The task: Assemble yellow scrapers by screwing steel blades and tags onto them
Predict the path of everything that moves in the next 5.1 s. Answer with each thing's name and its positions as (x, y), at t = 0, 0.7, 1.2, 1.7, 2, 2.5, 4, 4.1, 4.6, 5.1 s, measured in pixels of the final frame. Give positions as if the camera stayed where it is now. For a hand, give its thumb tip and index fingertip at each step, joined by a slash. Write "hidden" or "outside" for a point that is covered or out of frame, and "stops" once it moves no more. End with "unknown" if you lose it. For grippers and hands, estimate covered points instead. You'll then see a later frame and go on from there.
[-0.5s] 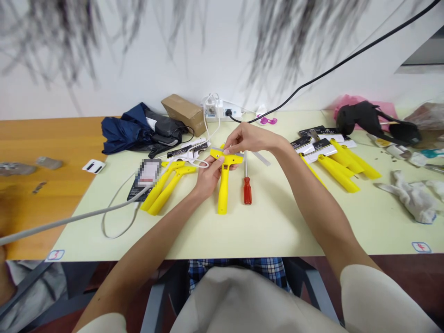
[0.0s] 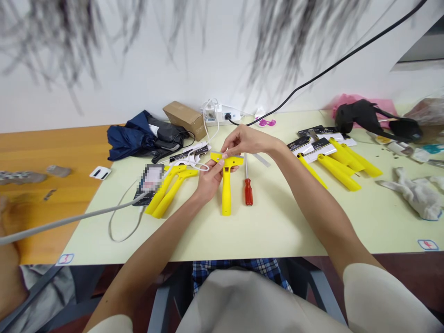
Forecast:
yellow scraper: (227, 179) (227, 177) (220, 175) (221, 175) (221, 175) (221, 175) (222, 175) (221, 175) (222, 174) (223, 169)
steel blade: (222, 153) (224, 151) (232, 155) (238, 157) (232, 150) (226, 155) (225, 152) (224, 152) (224, 149) (227, 146)
left hand: (227, 159)/(228, 159) (229, 158)/(229, 158) (222, 155)/(218, 158) (223, 156)/(219, 158) (224, 156)/(221, 158) (223, 156)/(220, 158) (225, 157)/(225, 156) (225, 158)/(225, 156) (231, 163)/(218, 148) (235, 168)/(234, 159)
right hand: (225, 157)/(224, 157) (224, 155)/(226, 156) (243, 162)/(238, 160) (246, 159)/(242, 159) (244, 154)/(240, 155) (232, 157)/(228, 158) (228, 157)/(224, 156) (229, 158)/(225, 156) (229, 156)/(224, 153) (228, 148)/(230, 153)

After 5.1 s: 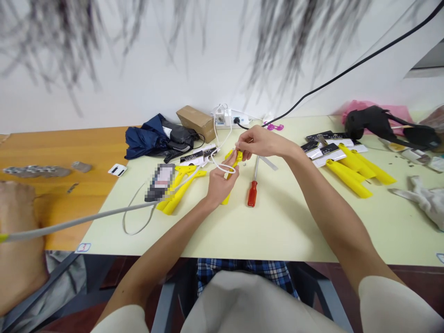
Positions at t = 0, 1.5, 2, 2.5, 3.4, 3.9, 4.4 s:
yellow scraper: (232, 170) (232, 179) (228, 174) (229, 175) (223, 171) stops
steel blade: (236, 148) (234, 156) (227, 153) (228, 154) (229, 155) (230, 154) (228, 150)
left hand: (243, 170)/(242, 161) (237, 169)/(230, 164) (232, 165)/(227, 160) (232, 166)/(228, 161) (226, 160)/(220, 157) (226, 160)/(220, 158) (226, 163)/(219, 162)
right hand: (237, 150)/(239, 155) (237, 156)/(237, 160) (233, 153)/(232, 157) (232, 158)/(232, 159) (248, 164)/(246, 163) (250, 163)/(247, 164) (241, 150)/(237, 152)

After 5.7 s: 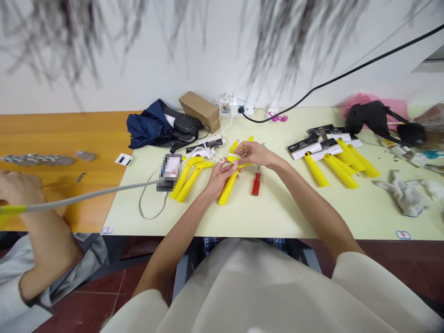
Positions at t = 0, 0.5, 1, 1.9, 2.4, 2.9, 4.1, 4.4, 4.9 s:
yellow scraper: (231, 178) (231, 178) (239, 172) (251, 168) (251, 168) (246, 176) (234, 171) stops
steel blade: (235, 155) (234, 156) (241, 150) (251, 142) (251, 143) (243, 152) (239, 150) (241, 151) (242, 148)
right hand: (236, 164)/(237, 157) (230, 164)/(232, 165) (239, 160)/(238, 159) (252, 151)/(253, 152) (251, 152)/(254, 153) (243, 159)/(246, 162) (240, 150)/(243, 157) (246, 148)/(251, 153) (258, 162)/(255, 157)

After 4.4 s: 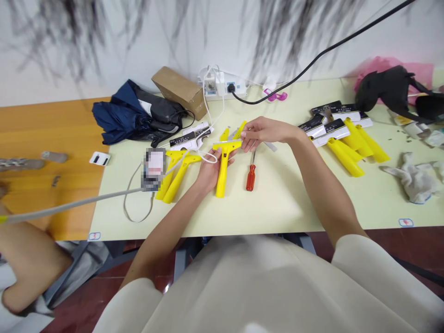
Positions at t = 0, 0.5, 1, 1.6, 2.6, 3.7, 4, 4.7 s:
steel blade: (232, 142) (234, 136) (235, 132) (231, 131) (223, 140) (232, 143) (234, 143) (226, 143)
red-handled screwdriver: (252, 171) (252, 171) (252, 171) (252, 171) (252, 171) (252, 171) (252, 171) (267, 176)
left hand: (224, 147)/(223, 148) (226, 148)/(219, 150) (227, 150)/(220, 148) (226, 149)/(219, 148) (225, 148)/(217, 148) (231, 155)/(221, 149) (231, 155)/(223, 153) (226, 151)/(219, 152)
right hand: (237, 137)/(243, 143) (253, 151)/(249, 146) (238, 128)/(239, 127) (236, 129)/(233, 131) (233, 147)/(232, 144) (239, 151)/(239, 147) (260, 157)/(246, 148) (264, 179)/(255, 176)

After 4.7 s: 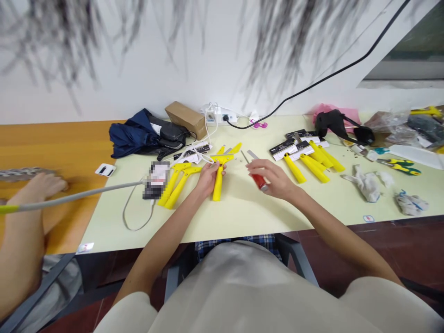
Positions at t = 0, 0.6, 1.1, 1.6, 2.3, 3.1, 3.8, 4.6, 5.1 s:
red-handled screwdriver: (255, 175) (246, 120) (229, 125) (231, 126) (229, 129) (228, 130) (232, 134) stops
right hand: (253, 178)/(246, 174) (240, 131)/(249, 86) (227, 131)/(220, 104) (228, 131)/(222, 103) (227, 136)/(220, 107) (227, 137)/(218, 107) (227, 140)/(217, 114) (227, 140)/(220, 121) (227, 139)/(221, 116)

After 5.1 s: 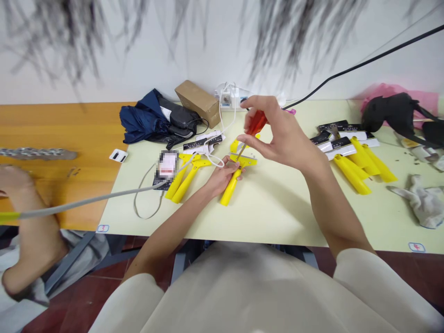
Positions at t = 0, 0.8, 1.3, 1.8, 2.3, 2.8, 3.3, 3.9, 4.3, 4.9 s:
steel blade: (245, 156) (244, 155) (244, 155) (243, 156) (243, 156) (242, 155) (240, 151) stops
red-handled screwdriver: (253, 132) (253, 132) (251, 129) (250, 131) (251, 132) (229, 130) (239, 123) (262, 114) (259, 114) (259, 111)
right hand: (244, 140)/(238, 106) (246, 136)/(238, 106) (247, 140)/(239, 104) (242, 144)/(238, 109) (240, 141)/(238, 106) (219, 142)/(211, 104) (228, 134)/(223, 93) (251, 120)/(251, 78) (249, 122)/(249, 80) (250, 124)/(251, 79)

